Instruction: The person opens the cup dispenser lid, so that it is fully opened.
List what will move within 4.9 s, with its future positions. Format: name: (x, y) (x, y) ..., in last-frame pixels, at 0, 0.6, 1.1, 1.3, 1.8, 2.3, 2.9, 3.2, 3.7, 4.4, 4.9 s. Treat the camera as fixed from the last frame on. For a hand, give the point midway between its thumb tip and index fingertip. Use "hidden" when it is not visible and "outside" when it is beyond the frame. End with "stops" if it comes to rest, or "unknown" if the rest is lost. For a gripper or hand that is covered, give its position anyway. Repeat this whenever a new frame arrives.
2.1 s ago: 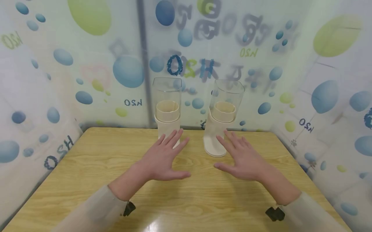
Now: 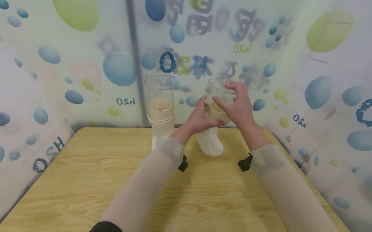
clear plastic dispenser lid: (221, 98) (222, 99) (222, 98) (220, 98) (220, 97) (222, 97) (227, 94) (240, 84) (261, 88) (268, 118) (259, 132)
right hand: (217, 92) (219, 93) (221, 90) (217, 90) (217, 89) (218, 89) (226, 84) (241, 77) (265, 82) (263, 112) (258, 124)

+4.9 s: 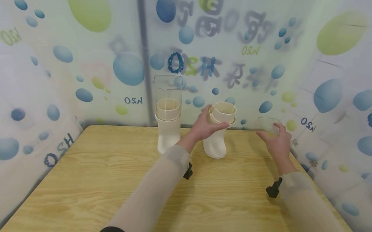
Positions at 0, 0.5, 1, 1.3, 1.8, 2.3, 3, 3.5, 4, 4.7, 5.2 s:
right hand: (264, 127) (261, 126) (260, 125) (260, 125) (265, 118) (240, 122) (197, 119) (176, 96) (162, 92) (165, 95) (168, 96)

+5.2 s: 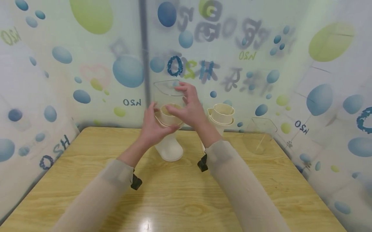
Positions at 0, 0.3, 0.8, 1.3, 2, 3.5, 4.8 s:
clear plastic dispenser lid: (169, 101) (170, 101) (170, 101) (169, 101) (170, 101) (175, 97) (225, 96)
right hand: (168, 97) (169, 95) (168, 95) (168, 92) (168, 93) (174, 89) (233, 92)

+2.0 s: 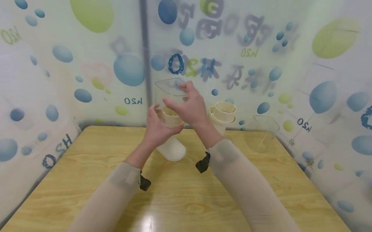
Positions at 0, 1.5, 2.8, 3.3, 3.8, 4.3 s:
clear plastic dispenser lid: (171, 99) (177, 96) (228, 94) (237, 118) (249, 151) (270, 155)
right hand: (169, 92) (175, 88) (235, 90) (241, 118) (251, 144) (274, 145)

